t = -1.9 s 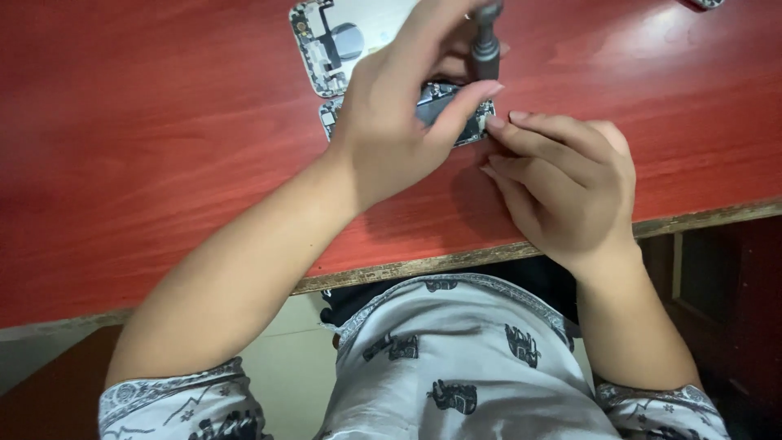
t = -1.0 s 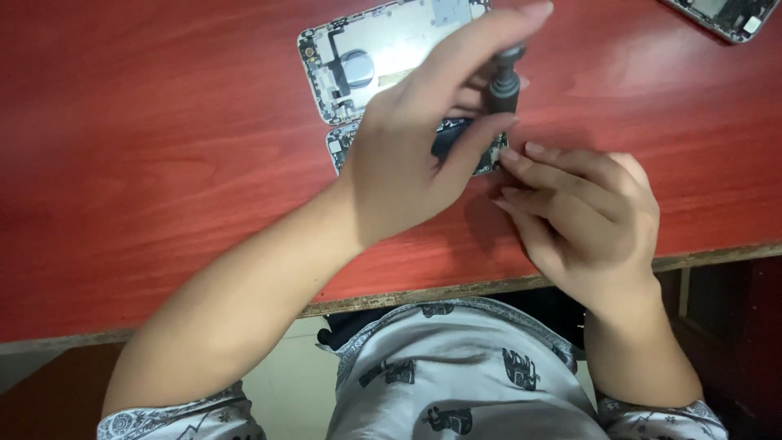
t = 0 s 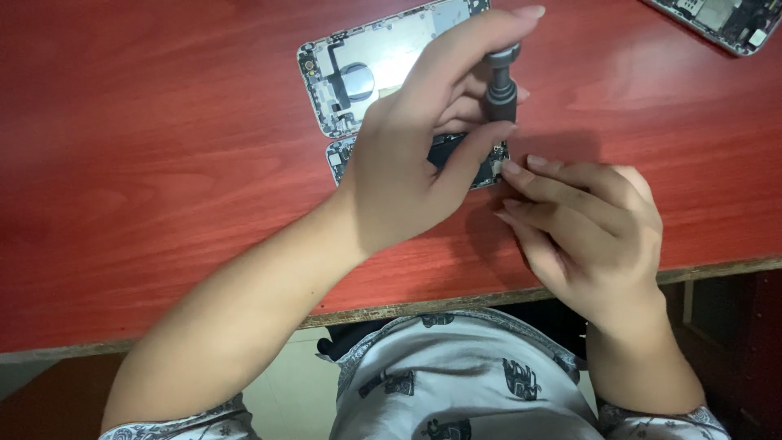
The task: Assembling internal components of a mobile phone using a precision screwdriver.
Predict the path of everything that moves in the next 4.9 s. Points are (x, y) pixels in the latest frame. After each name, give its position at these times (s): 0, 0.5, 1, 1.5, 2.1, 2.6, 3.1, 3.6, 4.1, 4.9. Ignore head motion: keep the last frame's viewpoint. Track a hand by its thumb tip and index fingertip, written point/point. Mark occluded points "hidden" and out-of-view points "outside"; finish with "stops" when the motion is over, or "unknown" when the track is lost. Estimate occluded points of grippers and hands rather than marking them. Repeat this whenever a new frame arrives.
left hand: (499, 120)/(520, 32) (500, 121)/(513, 23) (497, 122)/(513, 21) (501, 116)/(514, 17) (501, 119)/(515, 25) (501, 118)/(509, 22) (498, 118)/(509, 21) (500, 116)/(509, 19) (500, 114)/(510, 17) (498, 116)/(513, 25)

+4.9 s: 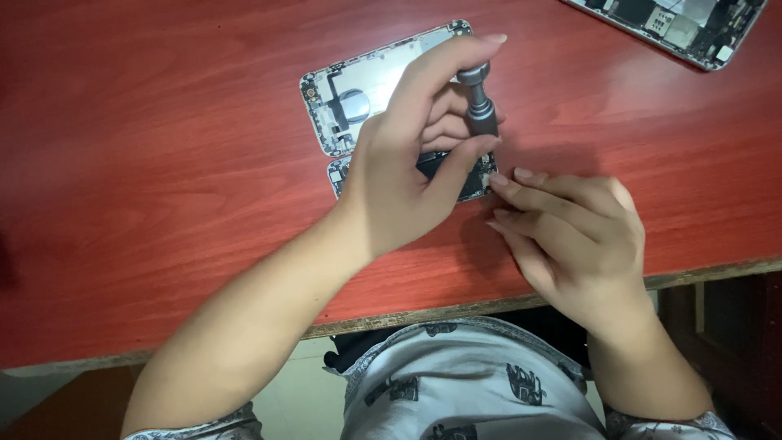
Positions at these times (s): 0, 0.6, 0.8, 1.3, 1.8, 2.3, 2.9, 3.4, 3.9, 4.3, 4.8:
gray precision screwdriver: (483, 116) (479, 113) (477, 114) (478, 116) (479, 113) (480, 114) (477, 114) (478, 111) (470, 113) (509, 170) (447, 126)
left hand: (483, 133)/(489, 53) (482, 132)/(485, 50) (481, 130)/(484, 51) (480, 135)/(487, 51) (481, 133)/(488, 50) (482, 131)/(486, 48) (482, 133)/(486, 51) (484, 128)/(482, 48) (480, 141)/(458, 47) (515, 191)/(521, 120) (467, 153)/(420, 70)
right hand: (496, 211)/(501, 222) (494, 209)/(499, 219) (494, 209)/(499, 219) (496, 210)/(501, 223) (497, 210)/(499, 221) (495, 211)/(500, 221) (493, 212)/(498, 223) (496, 210)/(500, 220) (530, 209)/(541, 221) (523, 208)/(541, 209) (537, 200)/(538, 209)

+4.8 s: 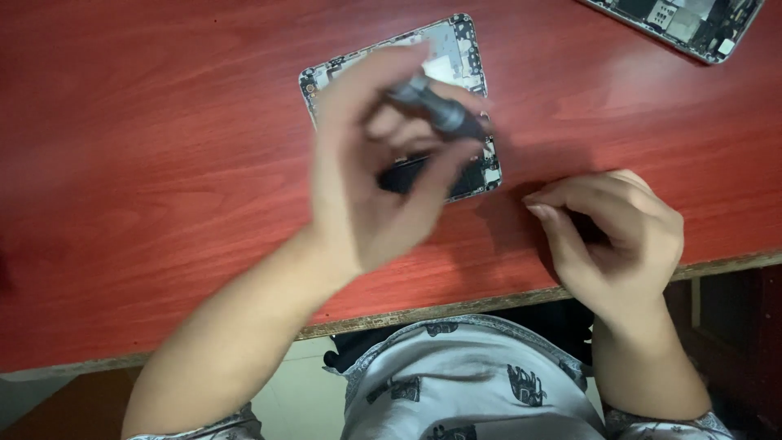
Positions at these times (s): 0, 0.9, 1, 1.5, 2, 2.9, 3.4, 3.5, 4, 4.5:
gray precision screwdriver: (450, 119) (455, 113) (457, 113) hidden hidden (442, 121) (299, 8) (298, 4) (331, 30) (360, 43)
left hand: (469, 147)/(422, 60) (469, 135)/(457, 52) (472, 134)/(460, 54) (432, 203)/(520, 162) (479, 164)/(525, 134) (457, 148)/(418, 62) (333, 35)/outside (340, 36)/outside (370, 57)/outside (396, 71)/outside
right hand: (539, 195)/(540, 205) (529, 191)/(527, 199) (530, 184)/(526, 195) (502, 184)/(511, 188) (500, 207)/(495, 211) (527, 190)/(533, 180) (441, 32)/(444, 46) (436, 39)/(447, 50) (444, 54)/(456, 54) (430, 88)/(439, 74)

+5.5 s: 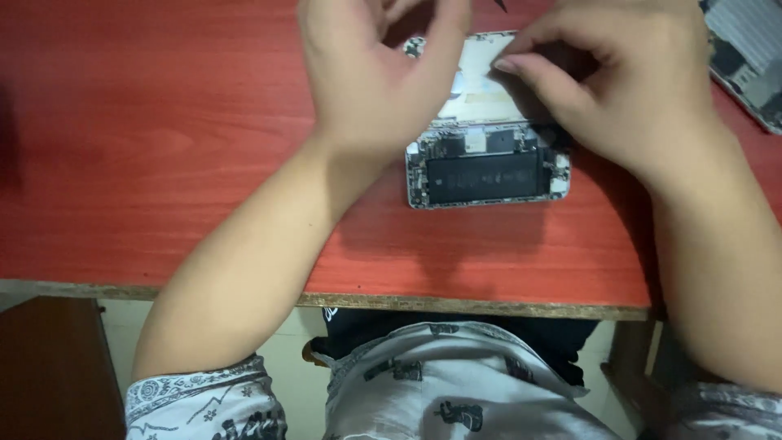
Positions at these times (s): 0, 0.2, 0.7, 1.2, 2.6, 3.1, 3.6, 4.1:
gray precision screwdriver: (500, 4) (495, 6) (495, 2) outside (543, 50) (539, 61) (546, 78) (523, 46)
left hand: outside/(407, 49) outside/(476, 0) outside/(463, 22) (505, 17)/outside (534, 57)/outside (538, 71)/outside (535, 93)/(585, 22) (535, 54)/outside
right hand: (501, 62)/(516, 63) (498, 76)/(520, 72) (480, 85)/(498, 75) (563, 18)/(581, 50) (523, 80)/(534, 95) (566, 79)/(569, 71) (553, 131)/(607, 141) (553, 128)/(610, 137)

